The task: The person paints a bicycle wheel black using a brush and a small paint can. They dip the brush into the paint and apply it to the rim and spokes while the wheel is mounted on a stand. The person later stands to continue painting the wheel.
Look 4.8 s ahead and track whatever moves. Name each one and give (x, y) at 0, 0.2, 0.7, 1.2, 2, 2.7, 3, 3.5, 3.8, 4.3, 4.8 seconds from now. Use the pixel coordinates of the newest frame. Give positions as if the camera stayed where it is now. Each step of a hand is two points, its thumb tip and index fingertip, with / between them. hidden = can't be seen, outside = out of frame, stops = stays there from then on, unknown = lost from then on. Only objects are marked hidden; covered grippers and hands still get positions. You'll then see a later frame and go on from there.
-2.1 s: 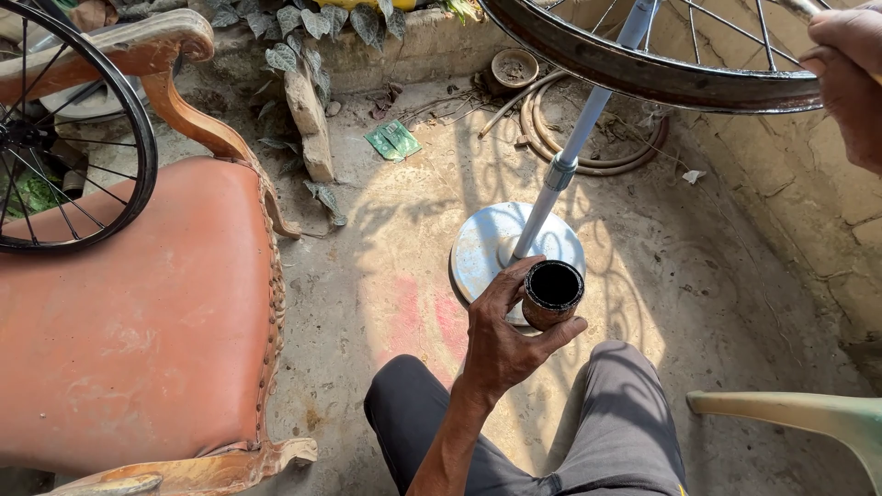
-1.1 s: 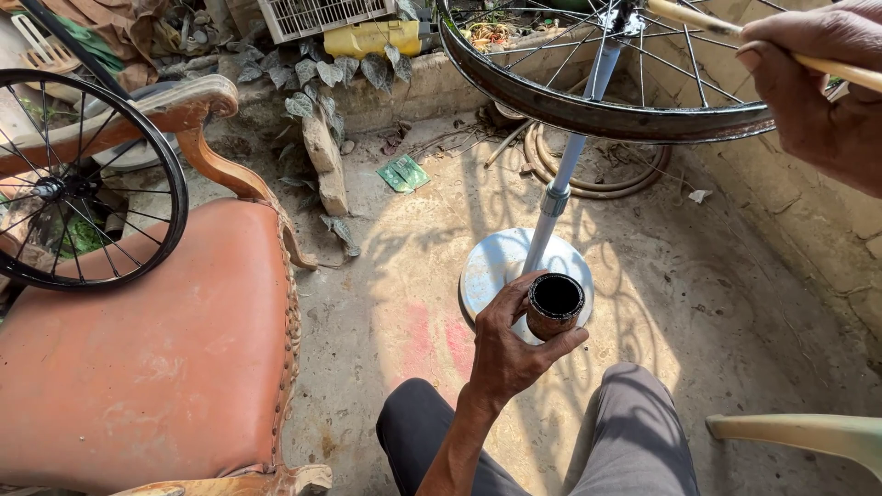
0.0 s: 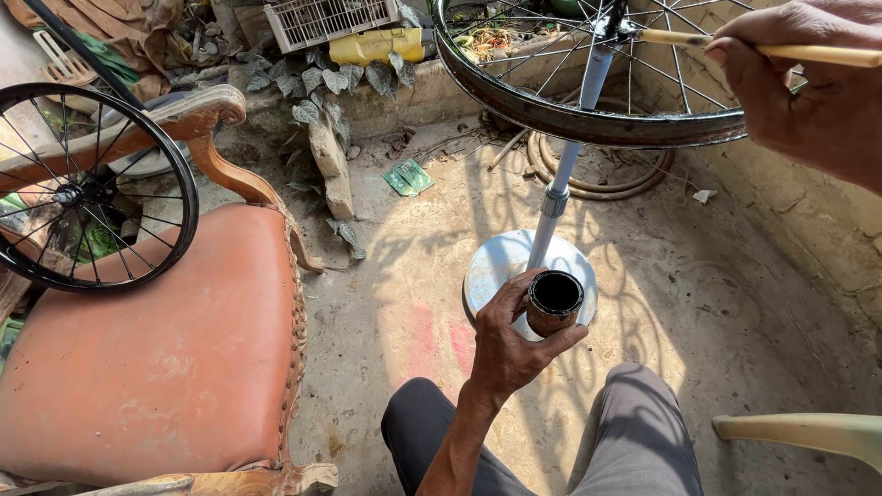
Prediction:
small can of black paint: (554, 302) (548, 300) (534, 289) (523, 293) (493, 274) (458, 257) (444, 250) (442, 247) (459, 253) (462, 245) (442, 238)
wooden-handled paintbrush: (758, 50) (753, 26) (700, 35) (666, 60) (634, 19) (546, 18) (523, 10) outside outside outside outside
left hand: (583, 332)/(553, 277) (576, 332)/(547, 277) (560, 318)/(534, 265) (547, 323)/(522, 267) (516, 302)/(495, 250) (479, 283)/(463, 233) (464, 275)/(449, 225) (465, 275)/(449, 225) (483, 282)/(466, 230) (485, 273)/(468, 223) (464, 266)/(449, 218)
right hand: (728, 56)/(730, 45) (727, 40)/(722, 30) (680, 39)/(675, 31) (643, 65)/(641, 51) (605, 21)/(605, 8) (547, 36)/(540, 19) (515, 32)/(513, 15) outside outside outside outside

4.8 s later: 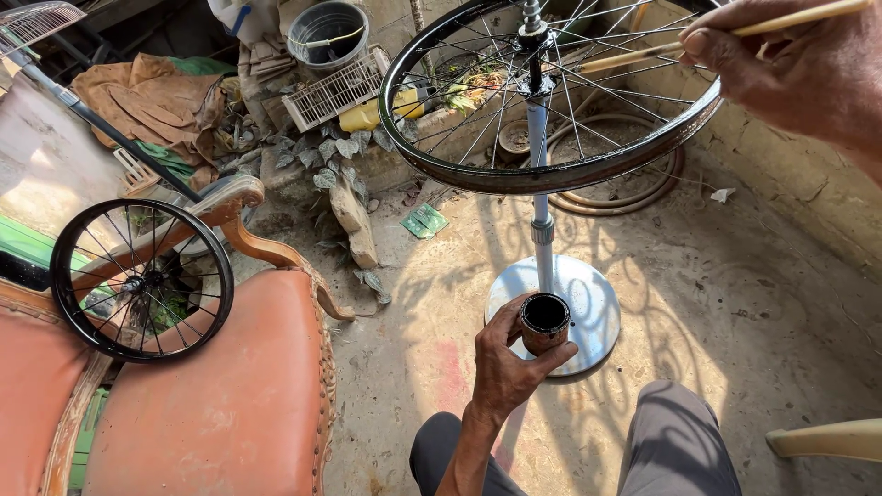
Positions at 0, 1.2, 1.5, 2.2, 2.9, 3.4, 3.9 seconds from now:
small can of black paint: (544, 322) (519, 307) (529, 288) (521, 249) (513, 256) (576, 258) (497, 287)
wooden-handled paintbrush: (710, 40) (777, 146) (789, 165) (758, 211) (756, 200) (719, 228) (688, 253)
large black spoked bicycle wheel: (536, 72) (536, 72) (536, 72) (507, 65) (485, 77) (484, 93) (498, 100)
left hand: (574, 349)/(546, 300) (545, 332)/(521, 290) (561, 316)/(529, 261) (556, 281)/(525, 229) (545, 289)/(518, 232) (604, 308)/(570, 233) (527, 325)/(490, 263)

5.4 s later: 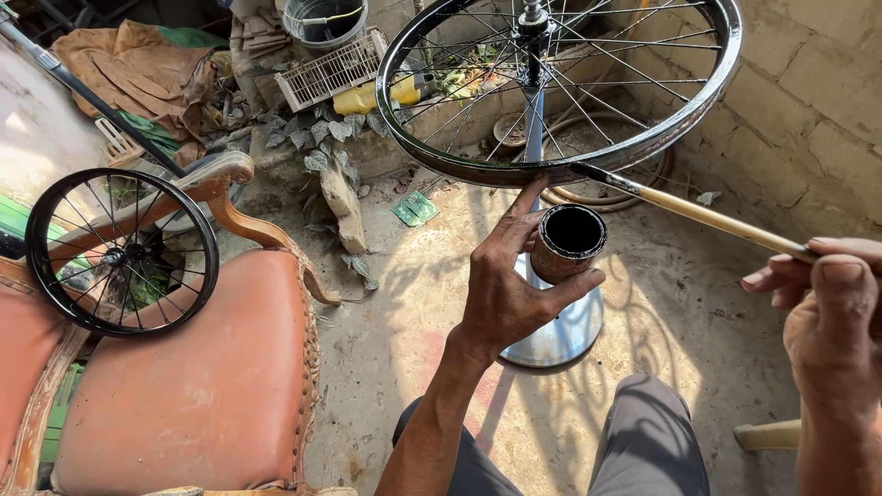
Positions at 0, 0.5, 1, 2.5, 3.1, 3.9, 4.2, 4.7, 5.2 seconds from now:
small can of black paint: (568, 242) (547, 254) (576, 268) (488, 270) (490, 293) (517, 285) (529, 281) (519, 272) (495, 277)
wooden-handled paintbrush: (737, 229) (809, 200) (756, 254) (754, 217) (662, 271) (752, 223) (851, 184) (792, 267) (777, 250)
large black spoked bicycle wheel: (536, 66) (549, 69) (549, 76) (470, 76) (511, 62) stops
left hand: (597, 280)/(565, 220) (578, 286)/(546, 228) (605, 304)/(570, 243) (516, 304)/(487, 245) (521, 330)/(484, 258) (548, 318)/(516, 257) (558, 314)/(529, 256) (549, 307)/(525, 254) (526, 305)/(485, 232)
right hand: (847, 276)/(817, 270) outside/(864, 262) (854, 292)/(829, 285) (873, 271)/(831, 261) (744, 318)/(726, 299) (858, 269)/(825, 266) outside (828, 274)/(824, 254) (880, 319)/(832, 302)

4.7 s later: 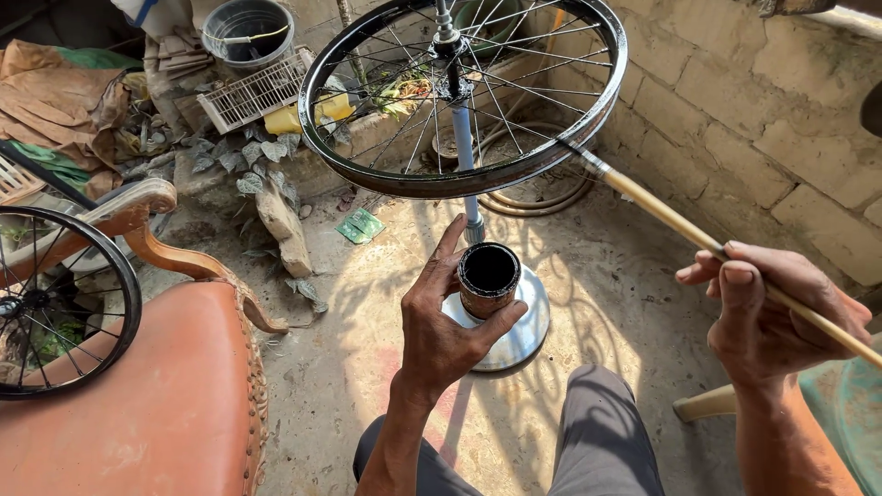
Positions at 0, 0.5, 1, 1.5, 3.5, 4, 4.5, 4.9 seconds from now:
small can of black paint: (488, 278) (464, 285) (454, 291) (467, 287) (518, 293) (536, 275) (499, 336) (428, 401)
wooden-handled paintbrush: (717, 249) (700, 237) (586, 248) (645, 241) (852, 355) (801, 299) (756, 249) outside
left hand: (519, 308)/(491, 261) (496, 309)/(449, 244) (484, 312)/(434, 249) (497, 309)/(448, 246) (543, 318)/(517, 260) (558, 292)/(536, 255) (529, 352)/(492, 304) (480, 422)/(411, 343)
right hand: (744, 252)/(739, 236) (783, 286)/(746, 276) (621, 260)/(597, 241) (704, 264)/(672, 246) (846, 336)/(841, 328) unknown

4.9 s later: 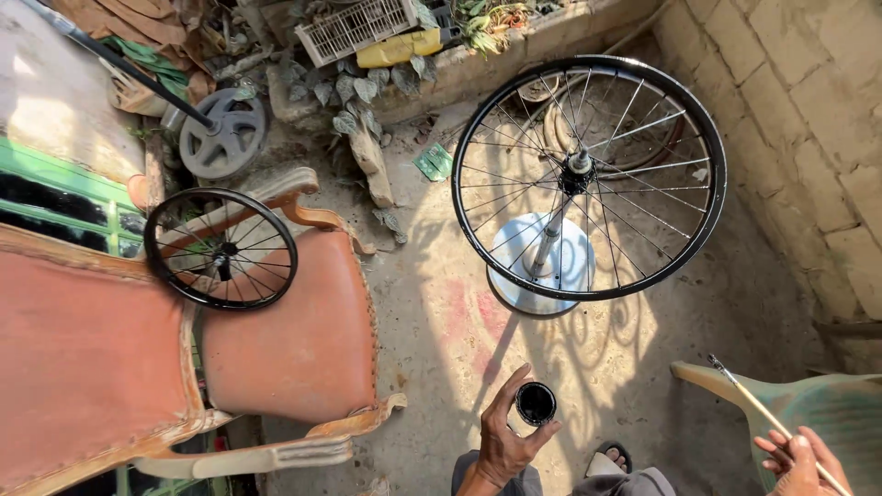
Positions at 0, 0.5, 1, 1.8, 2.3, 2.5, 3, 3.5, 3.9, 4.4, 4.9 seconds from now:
small can of black paint: (533, 406) (473, 479) (450, 464) (518, 351) (567, 283) (546, 275) (541, 247) (573, 224) (532, 222) (496, 205) (486, 186)
wooden-handled paintbrush: (779, 426) outside outside outside outside outside outside outside (825, 159) (725, 80) (710, 79)
left hand: (558, 423)/(525, 372) outside/(460, 427) (495, 490)/(456, 438) (566, 367)/(517, 323) (616, 291)/(564, 250) (592, 284)/(540, 250) (583, 260)/(540, 225) (614, 246)/(576, 207) (571, 240)/(536, 202) (535, 216)/(499, 188) (520, 200)/(488, 171)
right hand: (811, 416)/(812, 407) outside outside outside outside outside outside outside (797, 137)/(796, 118) (701, 61)/(706, 45) (685, 59)/(691, 41)

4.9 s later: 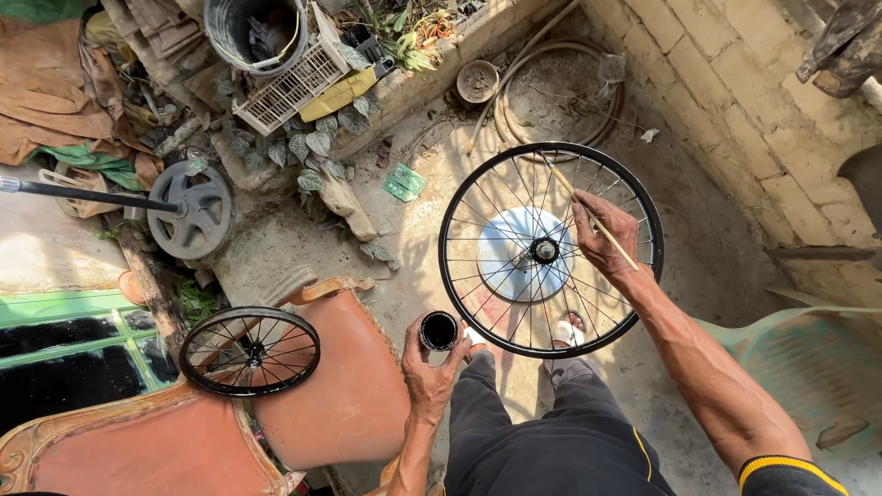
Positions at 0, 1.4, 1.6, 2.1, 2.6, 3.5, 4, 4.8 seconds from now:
small can of black paint: (438, 332) (452, 317) (455, 312) (466, 309) (480, 310) (494, 324) (499, 324) (509, 324)
wooden-handled paintbrush: (590, 214) (650, 220) (668, 236) (683, 251) (736, 262) (764, 243) (778, 246) (776, 319)
left hand: (468, 339)/(437, 315) (481, 327)/(452, 299) (485, 325)/(456, 297) (494, 322)/(470, 294) (509, 326)/(485, 296) (521, 342)/(497, 308) (525, 344)/(503, 309) (533, 345)/(512, 308)
right hand: (568, 197)/(569, 180) (635, 201)/(639, 188) (654, 216)/(661, 204) (674, 233)/(680, 222) (723, 232)/(719, 221) (754, 213)/(742, 208) (763, 212)/(748, 209) (764, 296)/(754, 289)

